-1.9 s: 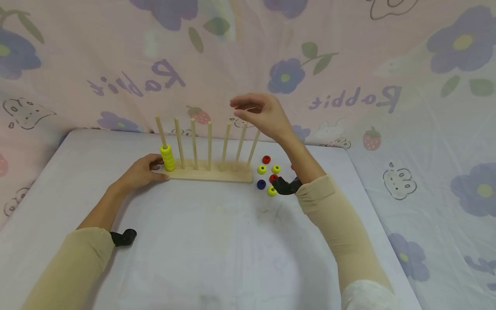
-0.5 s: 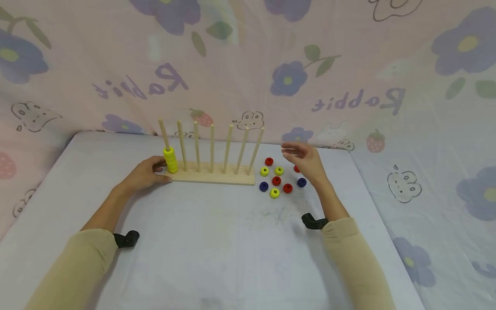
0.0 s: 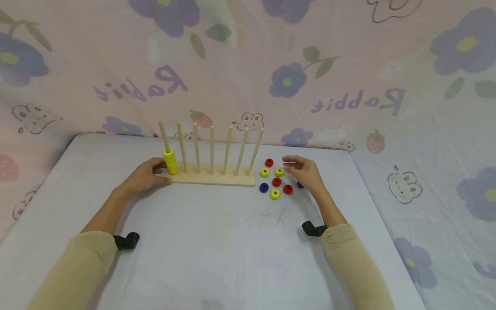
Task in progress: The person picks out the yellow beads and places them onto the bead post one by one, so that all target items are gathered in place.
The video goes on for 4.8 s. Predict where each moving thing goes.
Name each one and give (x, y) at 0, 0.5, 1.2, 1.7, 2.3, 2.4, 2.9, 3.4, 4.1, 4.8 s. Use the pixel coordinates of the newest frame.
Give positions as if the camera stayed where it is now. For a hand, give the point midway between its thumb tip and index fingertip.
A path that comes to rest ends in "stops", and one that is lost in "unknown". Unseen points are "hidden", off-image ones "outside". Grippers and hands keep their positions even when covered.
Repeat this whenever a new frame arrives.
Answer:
yellow bead: (279, 172) (279, 172) (275, 171) (277, 167) (280, 160) (279, 159) (278, 152) (277, 138) (262, 118) (232, 115)
right hand: (286, 163) (285, 170) (277, 171) (279, 167) (282, 159) (282, 158) (281, 151) (279, 138) (263, 118) (232, 114)

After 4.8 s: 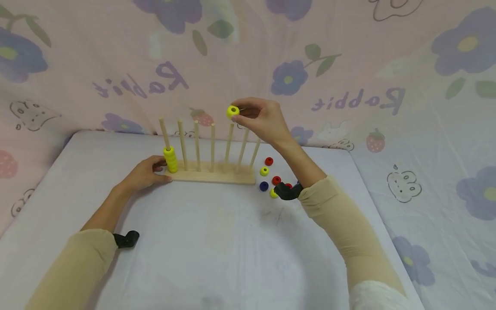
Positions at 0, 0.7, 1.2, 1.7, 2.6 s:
yellow bead: (233, 111) (196, 111) (175, 111) (162, 111) (161, 119)
right hand: (233, 111) (194, 111) (175, 110) (162, 111) (160, 119)

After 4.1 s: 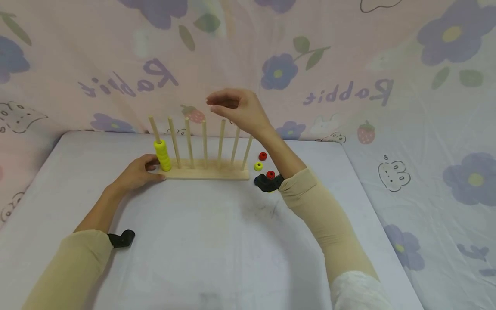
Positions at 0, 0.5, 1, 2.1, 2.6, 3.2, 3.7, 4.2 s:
right hand: (211, 102) (238, 108) (260, 122) (277, 161) (276, 179) (273, 190) stops

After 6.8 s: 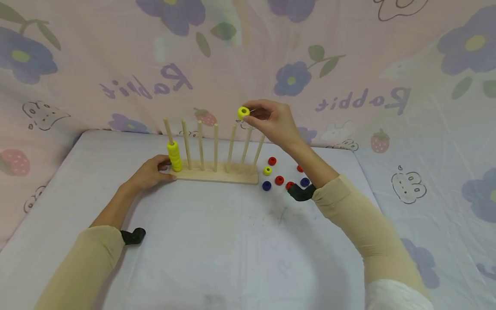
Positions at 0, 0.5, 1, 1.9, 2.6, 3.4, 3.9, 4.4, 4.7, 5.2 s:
yellow bead: (243, 112) (221, 110) (201, 108) (169, 111) (165, 118) (171, 140) stops
right hand: (245, 113) (222, 111) (200, 109) (168, 111) (166, 118) (171, 110) (202, 105) (229, 110) (242, 113) (260, 124)

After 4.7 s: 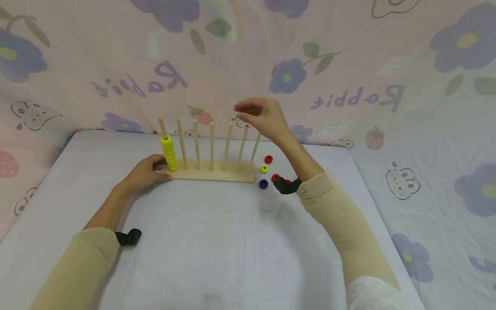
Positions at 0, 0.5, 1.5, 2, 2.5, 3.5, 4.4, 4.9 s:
yellow bead: (263, 169) (263, 169) (263, 169) (263, 169) (263, 169) (268, 158) (267, 133) (261, 119)
right hand: (238, 111) (257, 122) (270, 157) (269, 164) (266, 169) (270, 158) (268, 132) (263, 118)

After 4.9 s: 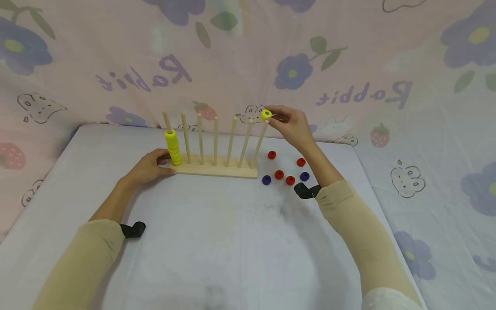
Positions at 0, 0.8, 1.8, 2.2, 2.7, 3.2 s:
yellow bead: (266, 115) (239, 98) (187, 98) (171, 102) (164, 106) (164, 112)
right hand: (268, 114) (239, 98) (185, 99) (170, 103) (163, 108) (164, 112)

